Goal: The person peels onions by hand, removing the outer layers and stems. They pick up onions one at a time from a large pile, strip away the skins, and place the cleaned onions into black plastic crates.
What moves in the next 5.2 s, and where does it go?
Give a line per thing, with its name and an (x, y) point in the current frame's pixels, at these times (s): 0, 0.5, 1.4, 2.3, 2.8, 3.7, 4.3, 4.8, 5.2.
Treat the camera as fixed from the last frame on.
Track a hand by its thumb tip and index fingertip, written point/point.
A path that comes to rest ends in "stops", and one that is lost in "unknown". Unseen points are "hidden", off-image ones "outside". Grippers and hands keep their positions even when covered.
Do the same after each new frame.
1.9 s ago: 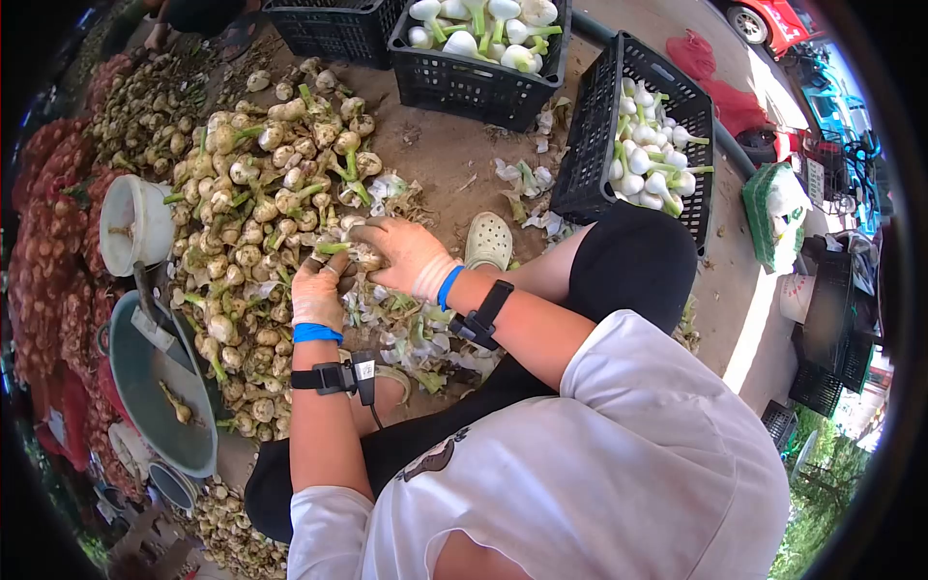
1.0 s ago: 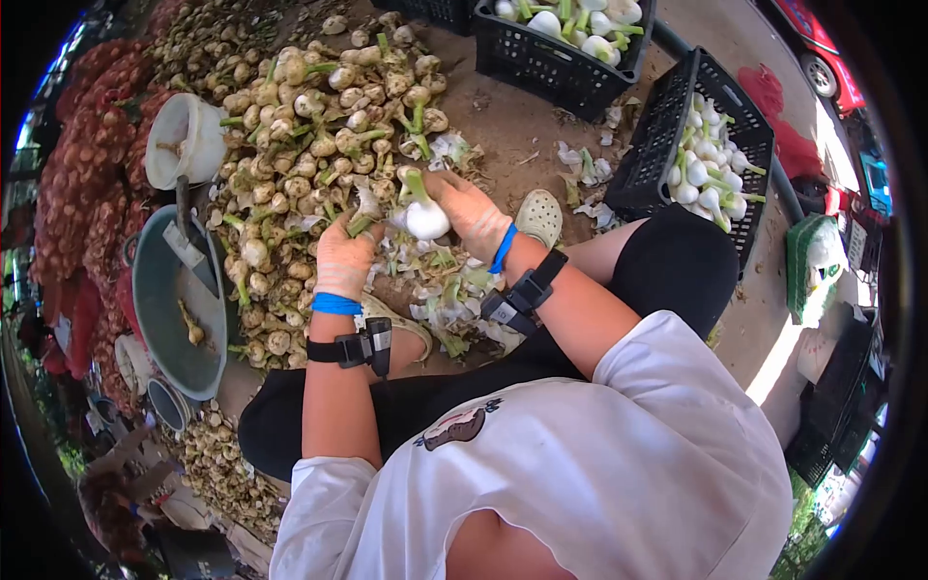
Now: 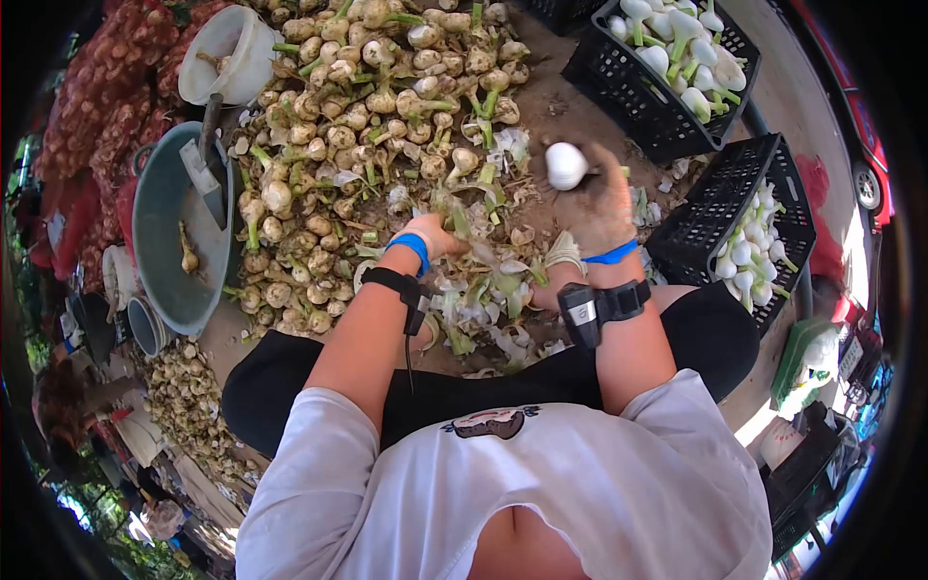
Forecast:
onion with green stem: (432, 167) (459, 162) (495, 195) (517, 207) (577, 164) hidden hidden hidden hidden
onion with green stem: (464, 159) (464, 159) (464, 159) (464, 159) (464, 159) (478, 211) (493, 213) (498, 204) (484, 209)
left hand: (454, 248)/(444, 222) (460, 174)/(440, 156) (463, 215)/(460, 203) (503, 223)/(480, 201) (542, 232)/(541, 217) (464, 190)/(451, 192) (434, 204)/(436, 188) (441, 226)/(416, 200) (468, 218)/(449, 190)
right hand: (593, 145)/(570, 137) (526, 155)/(526, 160) (501, 188)/(495, 180) (537, 173)/(513, 181) (602, 144)/(589, 148) (482, 230)/(479, 186) (519, 174)/(496, 176) (510, 174)/(496, 181) (469, 213)/(483, 186)

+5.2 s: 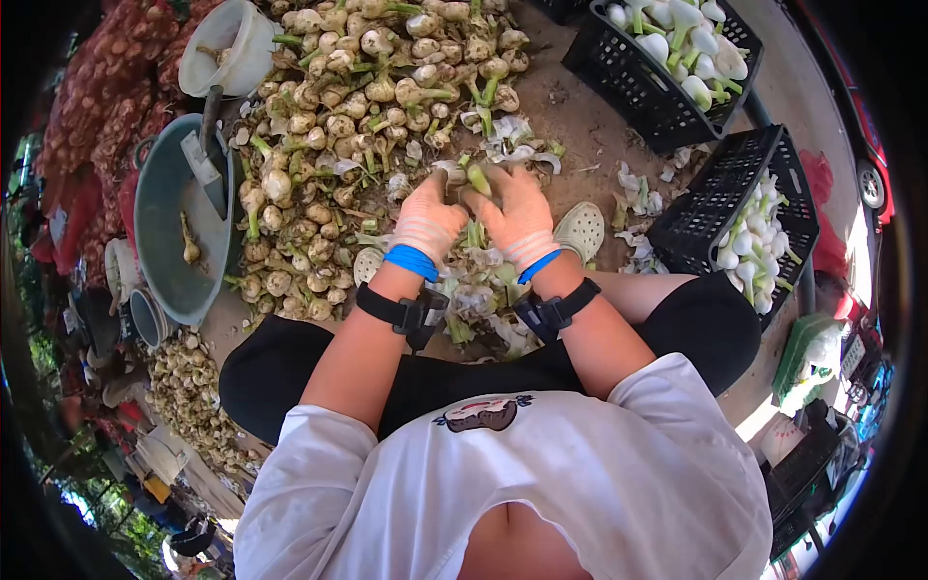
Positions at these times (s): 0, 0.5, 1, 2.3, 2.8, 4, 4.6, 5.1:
onion with green stem: (481, 194) (515, 181) hidden hidden hidden hidden hidden hidden
onion with green stem: hidden hidden hidden (500, 215) (508, 193) hidden hidden hidden
onion with green stem: hidden hidden hidden hidden hidden hidden (490, 172) (512, 184)
left hand: (465, 204)/(447, 176) (505, 227)/(496, 197) (381, 139)/(365, 136) (434, 182)/(409, 158) (501, 220)/(482, 192) (408, 148)/(403, 120) (477, 145)/(459, 144) (489, 205)/(483, 171)
right hand: (466, 197)/(479, 170) (547, 141)/(523, 148) (586, 125)/(563, 123) (520, 161)/(488, 189) (525, 164)/(508, 169) (498, 177)/(500, 173) (490, 191)/(492, 142) (536, 157)/(497, 172)

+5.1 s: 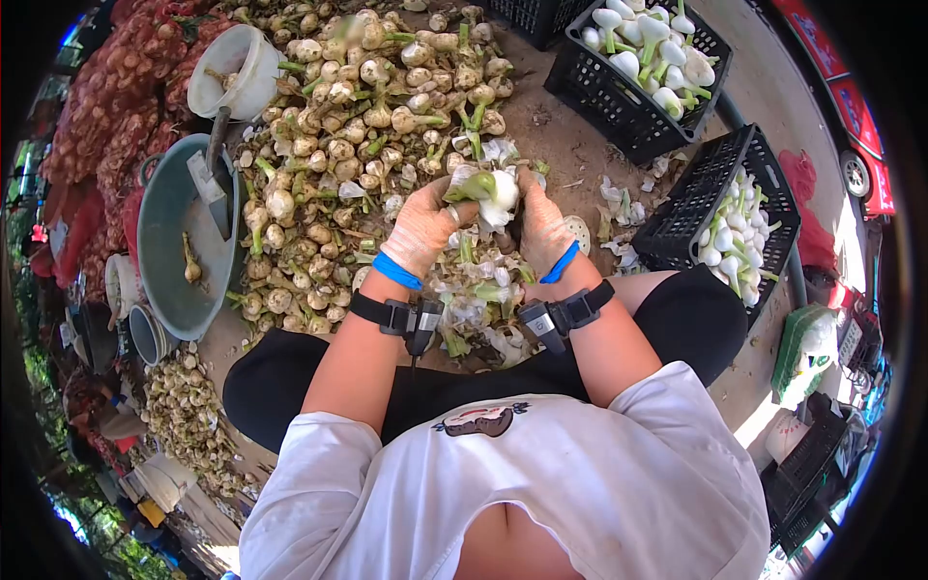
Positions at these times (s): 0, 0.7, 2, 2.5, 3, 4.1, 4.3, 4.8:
small onion with green stem: hidden hidden hidden (482, 199) (472, 202) (615, 153) (739, 191) hidden
left hand: (479, 209)/(473, 181) (423, 187)/(441, 184) (468, 177)/(463, 160) (469, 181)/(450, 181) (442, 193)/(430, 186) (456, 192)/(436, 181) (447, 168)/(417, 151) (471, 164)/(467, 173)
right hand: (519, 166)/(485, 184) (507, 173)/(499, 173) (509, 196)/(522, 171) (480, 213)/(480, 173) (467, 219)/(467, 177) (619, 132)/(617, 128) (645, 132)/(618, 121) (485, 205)/(495, 167)

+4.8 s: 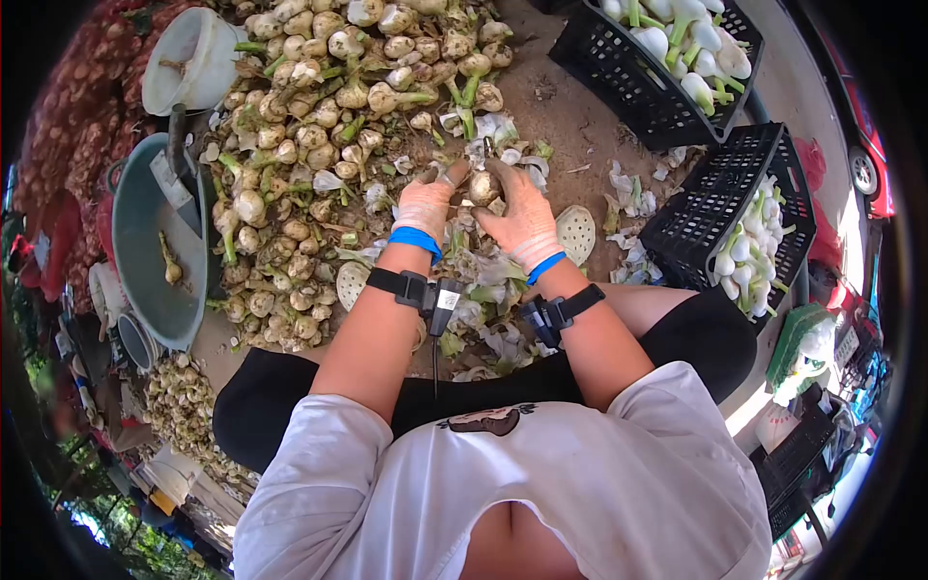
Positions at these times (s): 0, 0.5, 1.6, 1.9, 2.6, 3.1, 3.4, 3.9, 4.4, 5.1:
small onion with green stem: (483, 187) (475, 213) (492, 222) (617, 185) hidden hidden hidden hidden hidden hidden
small onion with pale stem: hidden hidden hidden hidden (472, 206) (446, 235) (446, 240) (457, 219) (465, 271) (482, 238)
left hand: (463, 162)/(458, 166) (434, 223)/(427, 198) (420, 231)/(451, 227) (443, 232)/(429, 206) (456, 182)/(448, 191) (428, 238)/(424, 226) (426, 243)/(421, 228) (435, 239)/(423, 221) (436, 297)/(440, 260) (468, 256)/(435, 205)
right hand: (480, 212)/(493, 165) (500, 193)/(469, 210) (511, 180)/(490, 184) (647, 146)/(618, 136) (467, 224)/(480, 183) (446, 270)/(444, 208) (453, 266)/(440, 213) (481, 212)/(447, 214) (468, 220)/(449, 240) (498, 189)/(475, 197)

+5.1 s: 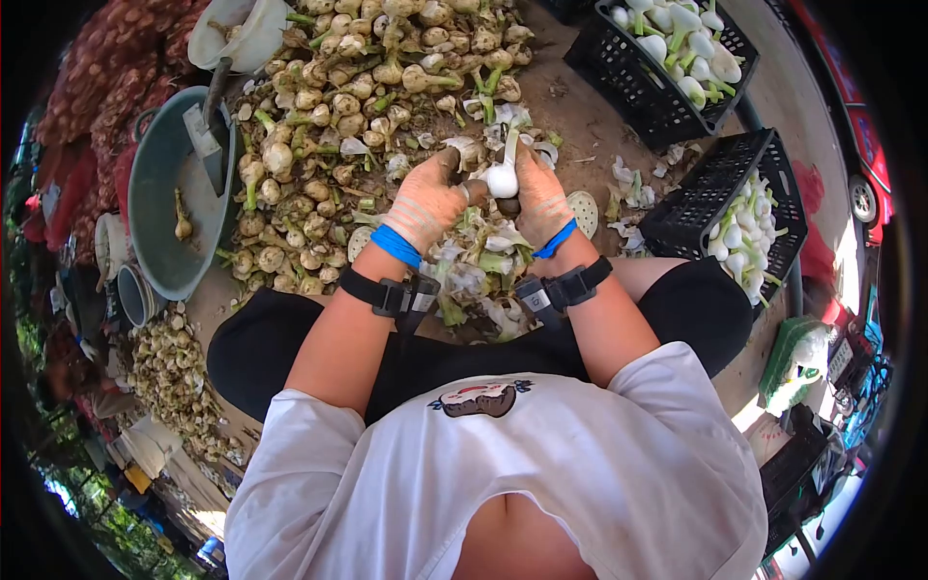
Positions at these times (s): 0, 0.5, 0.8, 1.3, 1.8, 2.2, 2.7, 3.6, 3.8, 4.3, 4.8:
small onion with pale stem: (502, 180) (501, 165) (487, 175) (538, 161) (500, 180) (505, 173) (525, 157) hidden hidden hidden hidden
large onion with green stem: (415, 78) (415, 78) (415, 78) (415, 78) (415, 78) (415, 78) (415, 78) (503, 148) (499, 154) (493, 145) (503, 182)
left hand: (489, 190)/(462, 152) (448, 191)/(423, 164) (481, 180)/(466, 157) (484, 183)/(503, 167) (480, 163)/(475, 157) (486, 169)/(478, 155) (512, 203)/(498, 180) (498, 101)/(491, 117) (488, 121)/(473, 122) (454, 156)/(445, 136) (422, 147)/(413, 132)
right hand: (519, 133)/(497, 148) (521, 135)/(495, 141) (483, 173)/(486, 151) (553, 136)/(535, 141) (503, 160)/(506, 153) (513, 152)/(509, 142) (549, 126)/(531, 137) (489, 157)/(508, 105) (487, 165)/(505, 119) (498, 163)/(483, 138) (529, 130)/(492, 146)

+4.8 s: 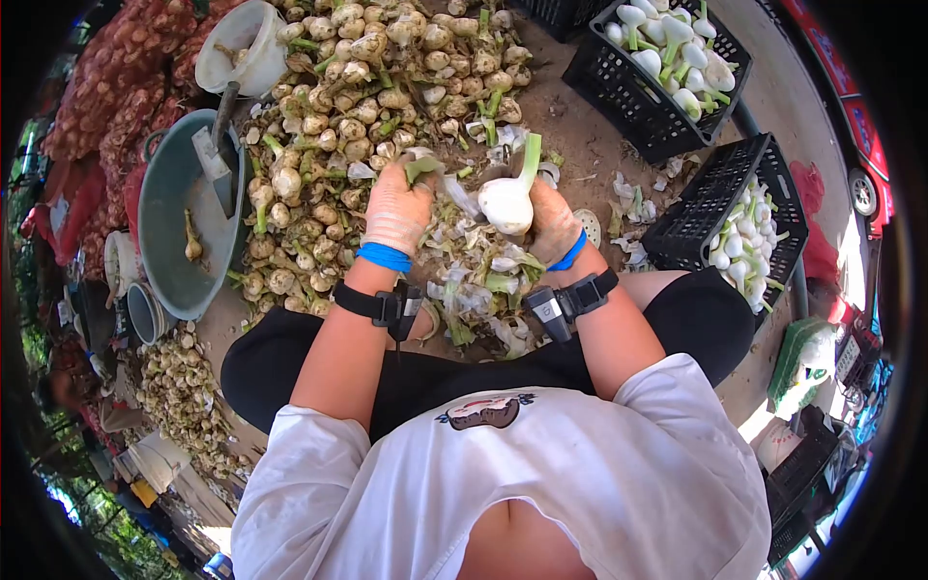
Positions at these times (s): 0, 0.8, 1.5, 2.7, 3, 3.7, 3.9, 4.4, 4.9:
large onion with green stem: (506, 204) (493, 201) (510, 197) (535, 182) (527, 187) (502, 187) (498, 195) hidden hidden
onion with green stem: hidden hidden hidden hidden hidden hidden hidden (357, 71) (469, 156)
left hand: (427, 173)/(418, 159) (459, 207)/(447, 174) (493, 190)/(473, 182) (510, 253)/(496, 212) (513, 271)/(504, 243) (501, 211)/(479, 192) (468, 206)/(455, 194) (365, 80)/(340, 54) (433, 131)/(442, 146)
right hand: (528, 155)/(494, 171) (480, 201)/(488, 170) (498, 173)/(506, 171) (570, 150)/(528, 155) (558, 149)/(529, 163) (522, 157)/(513, 169) (514, 151)/(500, 169) (547, 94)/(549, 91) (465, 180)/(473, 130)

